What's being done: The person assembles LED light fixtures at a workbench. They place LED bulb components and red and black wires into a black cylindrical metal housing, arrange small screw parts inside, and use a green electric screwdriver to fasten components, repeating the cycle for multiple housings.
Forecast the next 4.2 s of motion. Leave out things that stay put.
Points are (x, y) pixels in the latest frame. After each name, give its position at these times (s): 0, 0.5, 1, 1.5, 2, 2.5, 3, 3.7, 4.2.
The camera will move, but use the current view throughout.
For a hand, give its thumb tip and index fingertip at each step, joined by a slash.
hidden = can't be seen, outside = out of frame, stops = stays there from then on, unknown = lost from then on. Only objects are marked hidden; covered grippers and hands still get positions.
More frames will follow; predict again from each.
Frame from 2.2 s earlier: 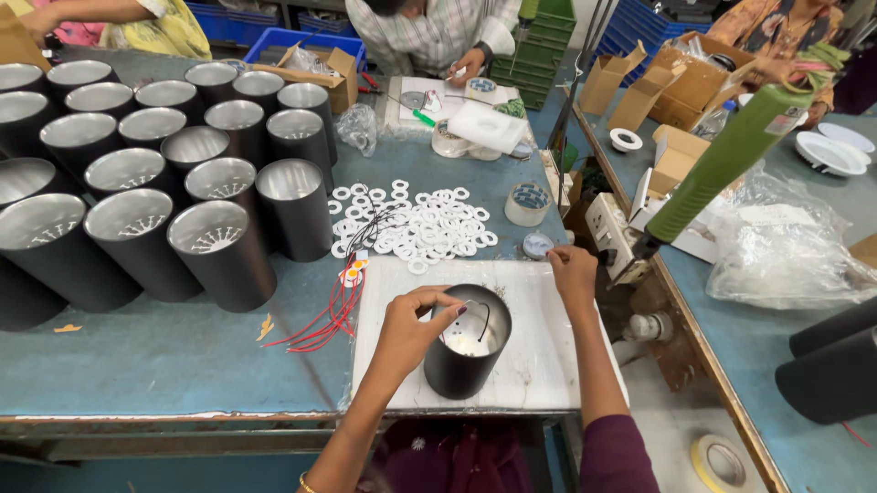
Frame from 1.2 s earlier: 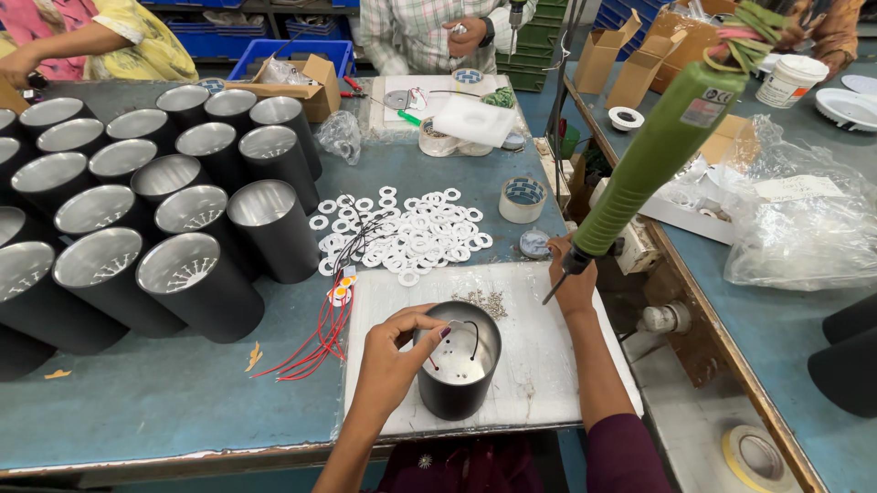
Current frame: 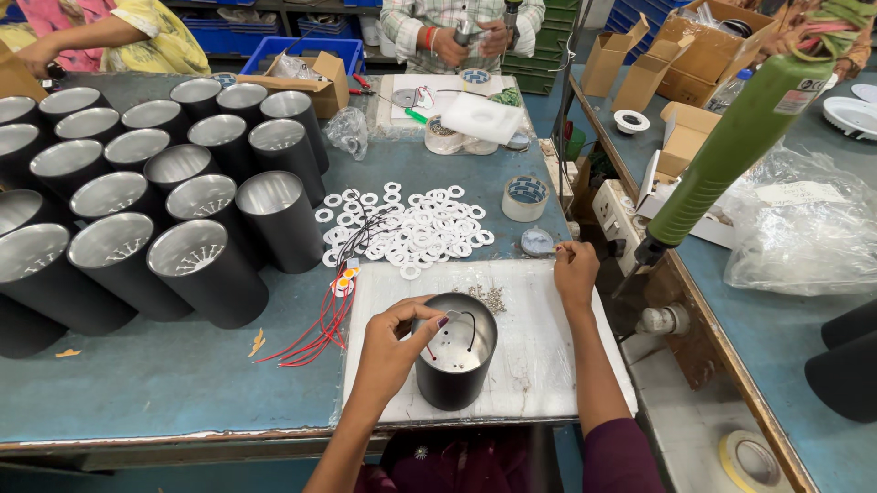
small paste spatula: (552, 248) (543, 251) (506, 258) (512, 271) (450, 318) (440, 318) (437, 324) (443, 327) (457, 316)
left hand: (440, 321)/(443, 319) (440, 321)/(440, 315) (433, 322)/(434, 316) (428, 324)/(432, 323) (417, 320)/(431, 324) (412, 315)/(430, 321) stops
right hand: (560, 248)/(558, 245) (547, 248)/(544, 248) (519, 257)/(513, 254) (525, 284)/(514, 278) (471, 336)/(467, 318) (459, 348)/(451, 330) (461, 353)/(445, 331) (485, 358)/(455, 332) (500, 336)/(484, 318)

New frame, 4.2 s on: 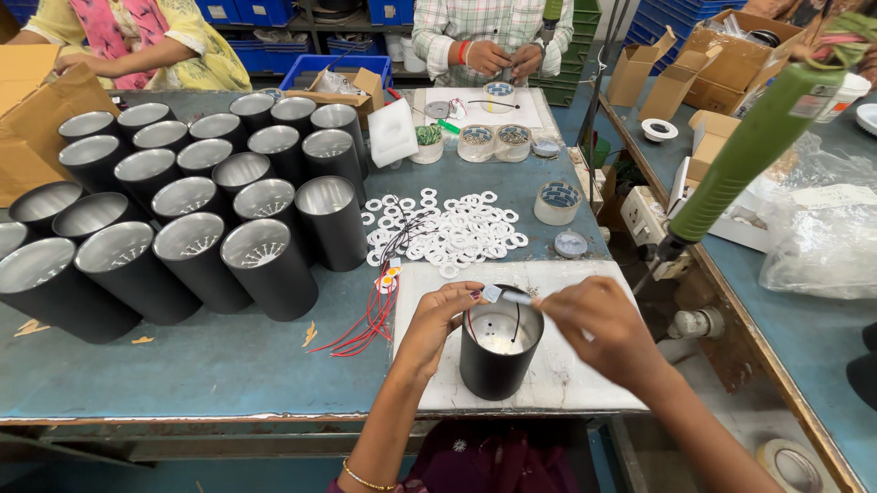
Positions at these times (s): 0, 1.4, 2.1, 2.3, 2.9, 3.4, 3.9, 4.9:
black cylindrical metal housing: (499, 344) (499, 344) (499, 344) (499, 344) (499, 344) (505, 363) (512, 383) (503, 377)
LED chip with red and black wires: (491, 293) (502, 301) (506, 307) (505, 304) (499, 310) (501, 341) (510, 364) (494, 370)
left hand: (470, 298)/(484, 306) (483, 307)/(491, 303) (501, 317)/(500, 309) (501, 319)/(501, 301) (494, 323)/(496, 306) (462, 366)/(465, 355) (483, 369)/(489, 364) (461, 383)/(467, 375)
right hand: (557, 315)/(544, 298) (521, 302)/(509, 293) (531, 311)/(524, 300) (532, 308)/(526, 298) (523, 319)/(521, 314) (525, 348)/(524, 339) (532, 369)/(528, 357) (520, 370)/(515, 367)

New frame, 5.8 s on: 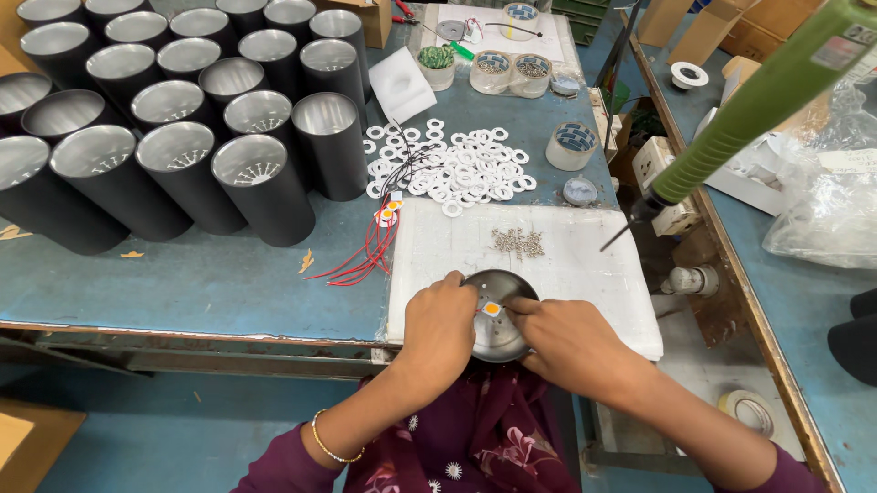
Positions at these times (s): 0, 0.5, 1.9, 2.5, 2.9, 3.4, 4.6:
black cylindrical metal housing: (497, 318) (520, 294) (522, 290) (525, 292) (518, 297) (508, 304) (525, 304)
LED chip with red and black wires: (492, 310) (509, 300) (521, 292) (515, 299) (510, 301) (500, 303) hidden
left hand: (461, 314)/(464, 311) (487, 302)/(490, 287) (503, 287)/(504, 271) (491, 297)/(496, 283) (485, 302)/(491, 290) (473, 305)/(482, 299) (499, 309)/(494, 291)
right hand: (535, 356)/(537, 336) (529, 349)/(543, 324) (531, 337)/(553, 320) (526, 347)/(548, 330) (526, 355)/(545, 331) (517, 361)/(534, 329) (525, 378)/(552, 336)

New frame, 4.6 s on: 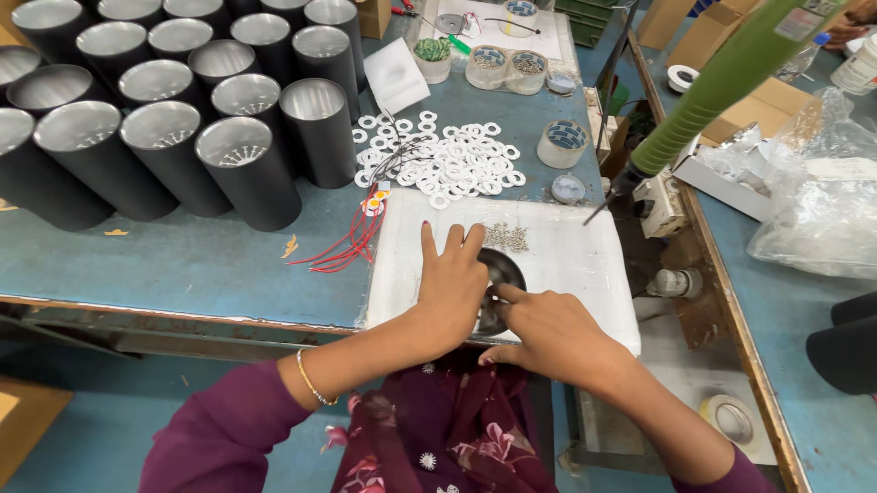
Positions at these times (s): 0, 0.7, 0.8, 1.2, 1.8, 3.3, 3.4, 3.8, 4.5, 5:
black cylindrical metal housing: (495, 293) (482, 294) (481, 295) (482, 294) (479, 289) (485, 312) stops
white plastic ring: (438, 200) (438, 200) (438, 200) (438, 200) (438, 200) (438, 200) (438, 200) (437, 195) (445, 211) (493, 292)
left hand: (469, 297)/(466, 279) (453, 299)/(452, 289) (451, 299)/(450, 289) (453, 297)/(451, 286) (453, 291)/(452, 282) (473, 362)/(470, 265) (474, 361)/(467, 264) (471, 359)/(465, 267) stops
right hand: (487, 365)/(518, 325) (474, 372)/(509, 335) (474, 370)/(511, 338) (485, 345)/(487, 303) (512, 324)/(509, 322) (525, 230)/(517, 219) (495, 221)/(490, 208) (429, 205)/(433, 182) (434, 219)/(445, 200) (488, 299)/(490, 264)

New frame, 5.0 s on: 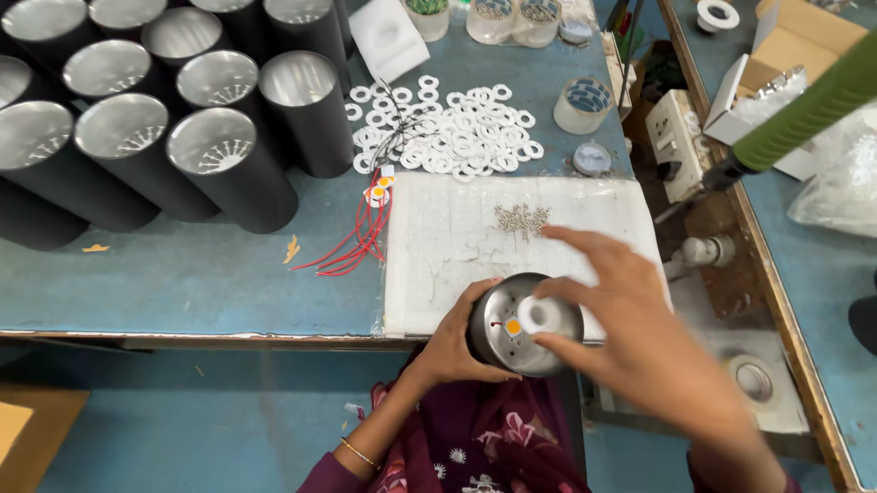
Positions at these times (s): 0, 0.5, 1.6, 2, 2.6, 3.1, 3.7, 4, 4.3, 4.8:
white plastic ring: (539, 315) (511, 323) (543, 331) (543, 329) (540, 331) (540, 327) (537, 332) (537, 328) (539, 325) (541, 315)
left hand: (512, 378)/(496, 279) (517, 374)/(490, 279) (526, 317)/(532, 305) (527, 314)/(533, 305) (528, 315)/(527, 307) (523, 314)/(524, 307) (523, 317)/(527, 308) (520, 313)/(522, 308) (522, 312)/(530, 300) (521, 301)/(527, 295)
right hand: (545, 341)/(544, 298) (524, 332)/(525, 301) (520, 367)/(523, 289) (521, 369)/(523, 285) (520, 367)/(525, 286) (520, 367)/(524, 286) (521, 365)/(527, 287) (520, 367)/(525, 287) (520, 365)/(522, 298) (525, 365)/(527, 284)

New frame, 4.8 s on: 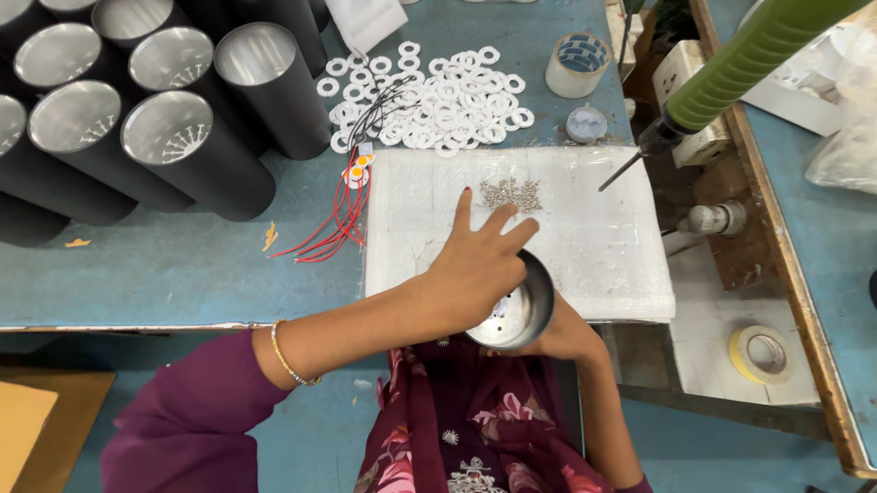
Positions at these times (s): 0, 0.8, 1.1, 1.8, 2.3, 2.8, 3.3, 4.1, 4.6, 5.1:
green electric screwdriver: (747, 58) (747, 58) (747, 58) (747, 58) outside outside (876, 74) (628, 286) (613, 272) (688, 252)
small silver screw: hidden (541, 201) (555, 197) (602, 197) (623, 208) (633, 224) (613, 272) hidden hidden hidden
right hand: (499, 353)/(503, 267) (544, 207)/(545, 197) (559, 200)/(558, 195) (605, 200)/(600, 192) (617, 208)/(627, 212) (631, 227)/(659, 191) (824, 60)/(820, 68) (603, 271)/(621, 245) (567, 262)/(588, 240) (559, 266)/(580, 241)

